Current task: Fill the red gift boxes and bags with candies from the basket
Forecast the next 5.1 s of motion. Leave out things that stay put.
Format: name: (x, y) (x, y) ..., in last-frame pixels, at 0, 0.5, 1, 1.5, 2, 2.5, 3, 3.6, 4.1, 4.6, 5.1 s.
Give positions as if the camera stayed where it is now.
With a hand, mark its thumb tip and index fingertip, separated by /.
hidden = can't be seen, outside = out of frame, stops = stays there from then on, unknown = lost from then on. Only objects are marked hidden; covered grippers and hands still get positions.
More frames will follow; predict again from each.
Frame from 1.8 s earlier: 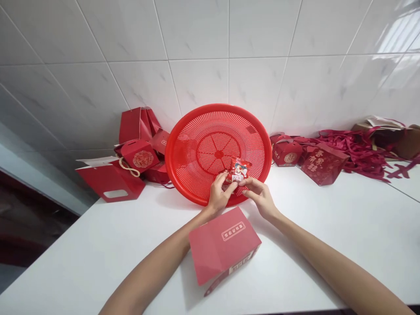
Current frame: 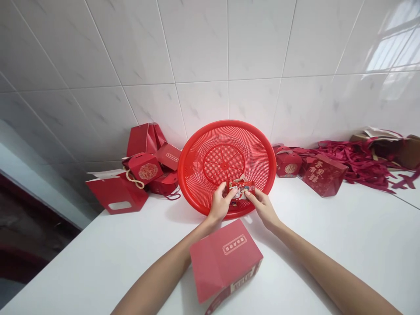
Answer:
red candy packet with cartoon couple: (240, 191) (241, 191) (240, 191) (240, 191) (239, 191) (241, 190) (240, 194) (231, 211) (230, 212) (241, 202) (246, 200)
left hand: (238, 188)/(236, 187) (238, 189)/(236, 186) (238, 189)/(236, 187) (238, 189)/(236, 186) (238, 189)/(236, 187) (237, 189)/(233, 182) (231, 191)/(232, 181) (229, 194)/(227, 184) (227, 196)/(222, 179) (221, 182)/(216, 173) (231, 189)/(226, 177)
right hand: (245, 191)/(240, 188) (245, 191)/(241, 192) (246, 191)/(240, 191) (243, 192)/(240, 189) (244, 192)/(240, 190) (244, 191)/(241, 190) (244, 195)/(242, 196) (235, 211)/(242, 216) (233, 212)/(240, 217) (244, 197)/(241, 197) (248, 194)/(245, 191)

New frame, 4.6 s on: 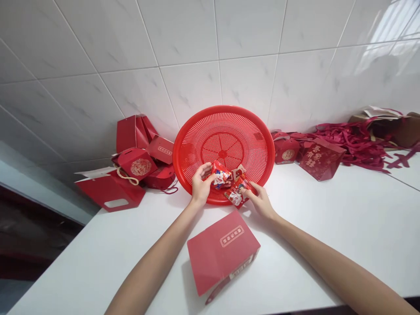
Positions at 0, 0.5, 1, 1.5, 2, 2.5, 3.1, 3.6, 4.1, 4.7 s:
red candy packet with cartoon couple: (238, 192) (243, 190) (246, 190) (254, 190) (252, 197) (251, 199) (249, 200) (251, 196) stops
red candy packet with white and blue print: (221, 176) (229, 184) (228, 188) (229, 181) (218, 175) (218, 177) (220, 180) (221, 178) (220, 173) (220, 173)
left hand: (217, 174)/(211, 165) (227, 181)/(221, 169) (223, 175)/(221, 169) (237, 196)/(242, 197) (219, 186)/(219, 180) (231, 191)/(232, 185) (234, 197)/(237, 191) (234, 197)/(237, 189) (226, 192)/(228, 178) (225, 191)/(228, 175)
right hand: (240, 188)/(238, 187) (245, 184)/(242, 181) (246, 182)/(243, 181) (253, 178)/(250, 177) (249, 184)/(245, 187) (247, 186)/(245, 190) (247, 188)/(245, 192) (250, 183)/(252, 191) stops

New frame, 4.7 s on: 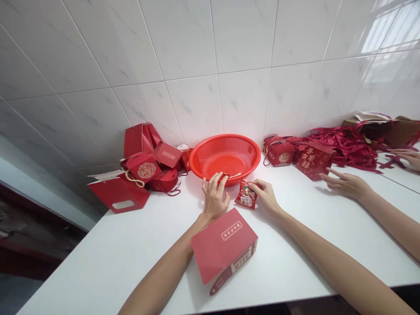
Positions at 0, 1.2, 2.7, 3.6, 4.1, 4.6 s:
left hand: (225, 191)/(227, 177) (237, 199)/(238, 190) (229, 187)/(234, 188) unknown

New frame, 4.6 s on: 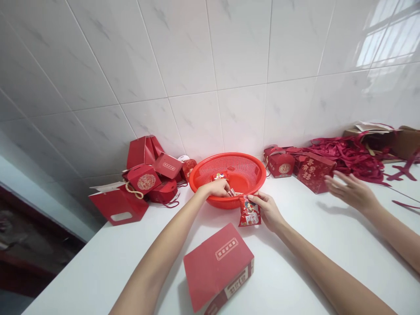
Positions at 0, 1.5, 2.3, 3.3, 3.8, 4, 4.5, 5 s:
red plastic basket: (228, 179) (219, 173) (217, 176) (219, 185) stops
red candy packet with cartoon couple: (249, 211) (252, 208) (254, 214) (254, 220) (261, 216) (262, 214) (260, 211) (260, 211)
small white and brown candy packet: (234, 192) (234, 185) (224, 186) (214, 187) stops
left hand: (228, 198)/(228, 200) (234, 179)/(227, 191) (222, 178)/(221, 187) (217, 206)/(216, 207) (218, 212)/(224, 215) (217, 213)/(221, 219) (229, 209)/(239, 208) unknown
right hand: (247, 195)/(247, 197) (251, 192)/(255, 198) (249, 196)/(254, 202) (245, 202)/(249, 207) (254, 194)/(266, 206) (255, 193)/(267, 205) (256, 192)/(264, 202) (260, 197)/(260, 198)

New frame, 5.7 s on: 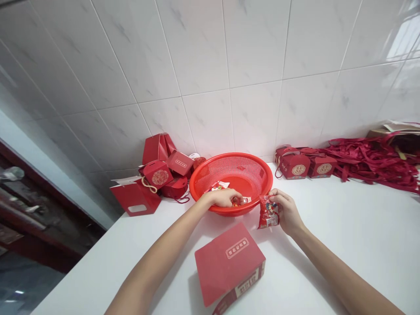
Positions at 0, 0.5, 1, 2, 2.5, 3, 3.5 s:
red candy packet with cartoon couple: (269, 212) (269, 212) (269, 211) (267, 216) (267, 222) (270, 231) (271, 229)
left hand: (231, 209)/(241, 209) (232, 211)/(237, 214) (235, 209)/(240, 210) (228, 207)/(230, 207) (231, 204)/(230, 203) unknown
right hand: (269, 199)/(273, 200) (268, 198)/(271, 199) (267, 196)/(271, 198) (264, 200)/(267, 202) (261, 207)/(265, 207) (264, 215)/(267, 214) (265, 214)/(268, 212)

